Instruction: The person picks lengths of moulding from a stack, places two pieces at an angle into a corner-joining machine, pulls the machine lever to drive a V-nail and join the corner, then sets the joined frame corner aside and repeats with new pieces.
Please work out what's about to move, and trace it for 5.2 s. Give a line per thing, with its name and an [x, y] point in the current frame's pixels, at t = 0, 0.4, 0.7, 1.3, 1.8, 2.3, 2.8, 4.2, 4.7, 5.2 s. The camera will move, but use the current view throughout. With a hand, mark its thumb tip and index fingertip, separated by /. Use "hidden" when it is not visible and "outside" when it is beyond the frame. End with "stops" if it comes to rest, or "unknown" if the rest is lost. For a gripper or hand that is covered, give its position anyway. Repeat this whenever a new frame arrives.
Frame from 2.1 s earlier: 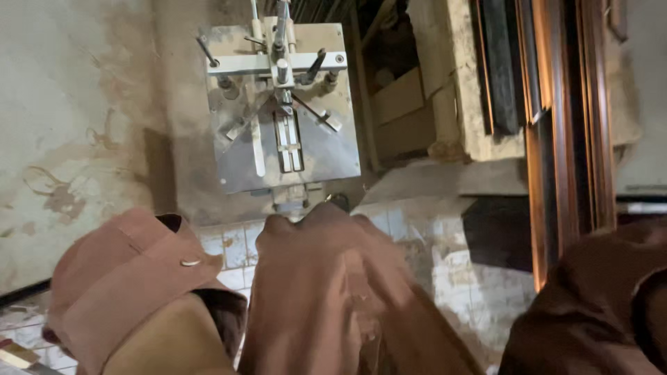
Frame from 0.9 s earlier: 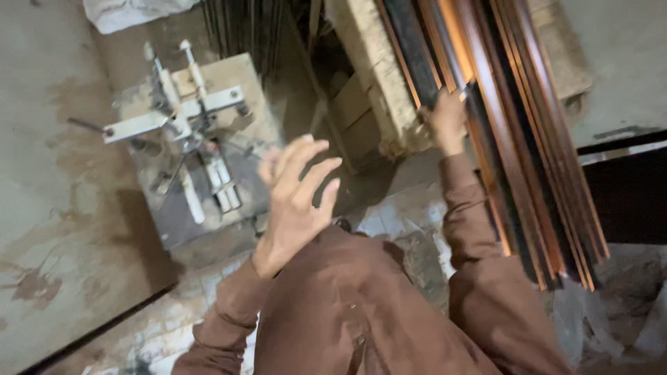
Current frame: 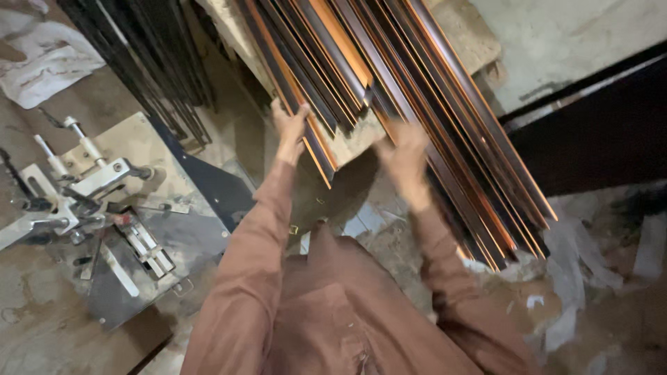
short black and copper moulding: [279, 78] [230, 92] [212, 111] [196, 115] [171, 132] [183, 153] [182, 179] [112, 358] [89, 344] [92, 343]
long black and copper moulding: hidden hidden hidden [438, 110] [446, 126] [453, 133] [501, 128] [270, 277] [250, 265] [261, 254]
left hand: [310, 96]/[283, 82] [271, 180]/[245, 159] [268, 213]/[248, 198] [262, 217]/[239, 197] [249, 251]/[228, 237] [243, 273]/[223, 268] [223, 293]/[203, 292] outside outside [76, 352]/[39, 335]
right hand: [368, 137]/[392, 118] [420, 91]/[438, 73] [413, 92]/[444, 77] [451, 94]/[459, 77] [424, 95]/[445, 83] [430, 103]/[447, 92] [493, 105]/[486, 109] [228, 268]/[212, 240] [182, 249]/[167, 223] [199, 240]/[180, 215]

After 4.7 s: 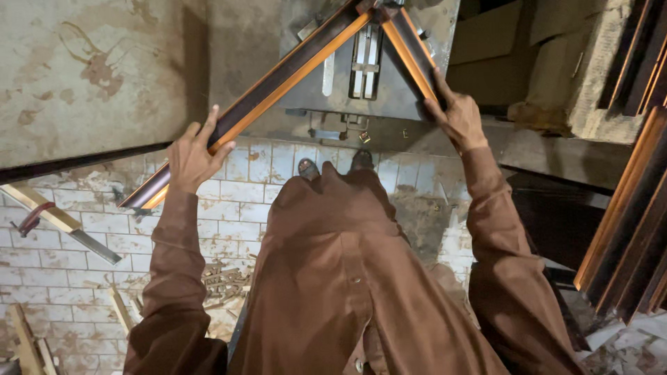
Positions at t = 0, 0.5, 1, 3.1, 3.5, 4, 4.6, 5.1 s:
short black and copper moulding: [250, 106] [252, 105] [255, 105] [256, 129] [260, 122] stops
long black and copper moulding: [474, 167] [473, 162] [484, 158] [478, 180] [480, 178] [478, 174] stops
left hand: [242, 139]/[219, 95] [270, 110]/[256, 65] [283, 101]/[272, 59] [350, 65]/[336, 38] [351, 65]/[335, 28] [350, 65]/[334, 30] [349, 67]/[335, 32] [347, 68]/[334, 36]
right hand: [418, 98]/[430, 61] [419, 99]/[428, 61] [415, 86]/[426, 54] [387, 68]/[408, 47] [387, 69]/[407, 40] [385, 69]/[407, 42] stops

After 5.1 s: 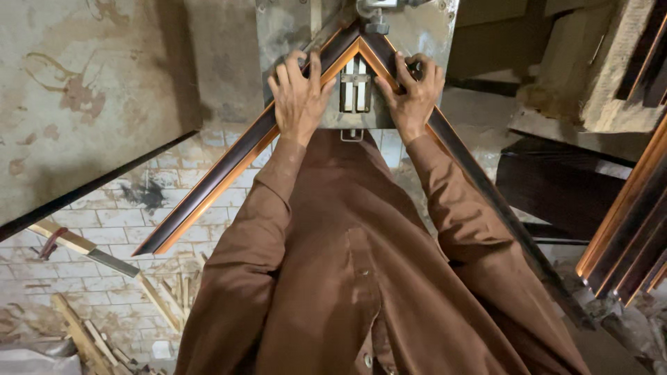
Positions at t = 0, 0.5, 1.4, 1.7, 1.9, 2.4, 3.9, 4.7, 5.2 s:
short black and copper moulding: [248, 146] [246, 147] [243, 130] [241, 130] [244, 132] [244, 129] [242, 136] [349, 240] [491, 331]
long black and copper moulding: [479, 182] [483, 187] [489, 160] [489, 166] [488, 171] [490, 170] [488, 176] [531, 352] outside
left hand: [333, 78]/[314, 47] [335, 78]/[314, 45] [341, 42]/outside [319, 72]/[286, 27] [299, 88]/[266, 64] [306, 85]/[274, 64] [266, 145]/[240, 97] [411, 274]/[445, 267] [442, 300]/[464, 306]
right hand: [376, 78]/[397, 50] [376, 75]/[397, 47] [377, 41]/[402, 6] [374, 45]/[400, 11] [375, 44]/[402, 11] [377, 47]/[400, 15] [484, 171]/[512, 155] [483, 296]/[491, 293] outside

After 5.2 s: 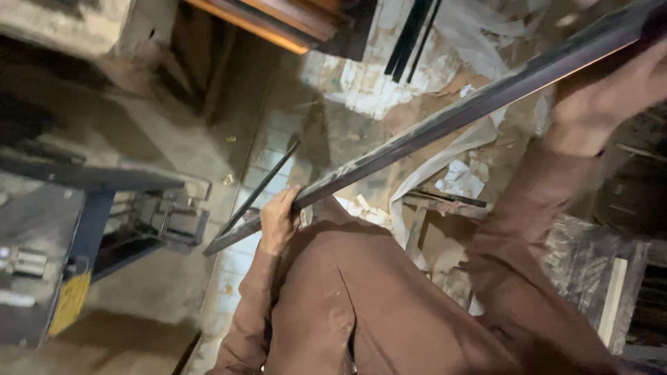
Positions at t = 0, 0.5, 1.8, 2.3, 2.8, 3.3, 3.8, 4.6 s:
long black and copper moulding: [438, 125] hidden outside outside hidden hidden hidden hidden
left hand: [296, 206]/[300, 186] [293, 151]/[282, 124] [312, 119]/[285, 113] [316, 123]/[288, 118] [314, 119]/[286, 114] [237, 76]/[203, 68] outside outside

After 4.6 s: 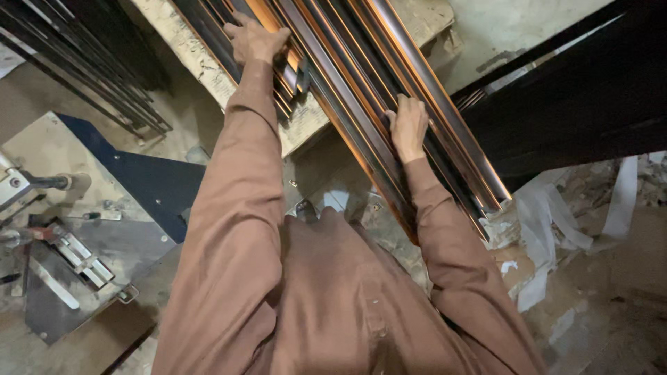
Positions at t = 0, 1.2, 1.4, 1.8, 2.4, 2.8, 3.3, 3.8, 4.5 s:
short black and copper moulding: [221, 44] [199, 62] [182, 71] [200, 96] [107, 245] [82, 336] [116, 311] [91, 350] [63, 339]
long black and copper moulding: hidden [437, 96] [434, 121] [425, 145] [423, 136] [360, 171] [269, 207] [267, 247] [247, 239]
left hand: [290, 25]/[225, 1] [209, 73]/[186, 67] [222, 138]/[188, 109] [248, 168]/[217, 158] [239, 305]/[200, 308] [211, 364]/outside outside outside outside/[20, 372]
right hand: [384, 108]/[396, 86] [443, 130]/[460, 126] [450, 189]/[462, 169] [451, 213]/[459, 189] [435, 261]/[444, 247] [372, 260]/[378, 245] [271, 258]/[287, 236] [247, 250]/[229, 224] [186, 230]/[165, 199]

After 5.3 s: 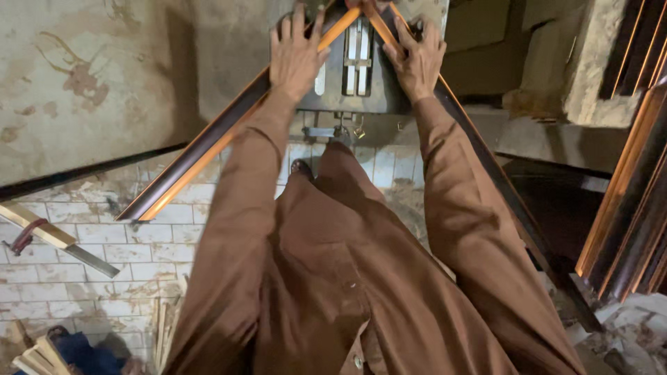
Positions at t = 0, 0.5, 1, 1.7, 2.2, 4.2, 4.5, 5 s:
short black and copper moulding: [238, 110] [238, 121] [238, 132] [246, 127] [247, 128] [237, 116] [241, 111] [245, 107]
long black and copper moulding: [482, 156] [479, 165] [477, 173] [472, 165] [473, 168] [480, 163] [481, 160] [491, 167]

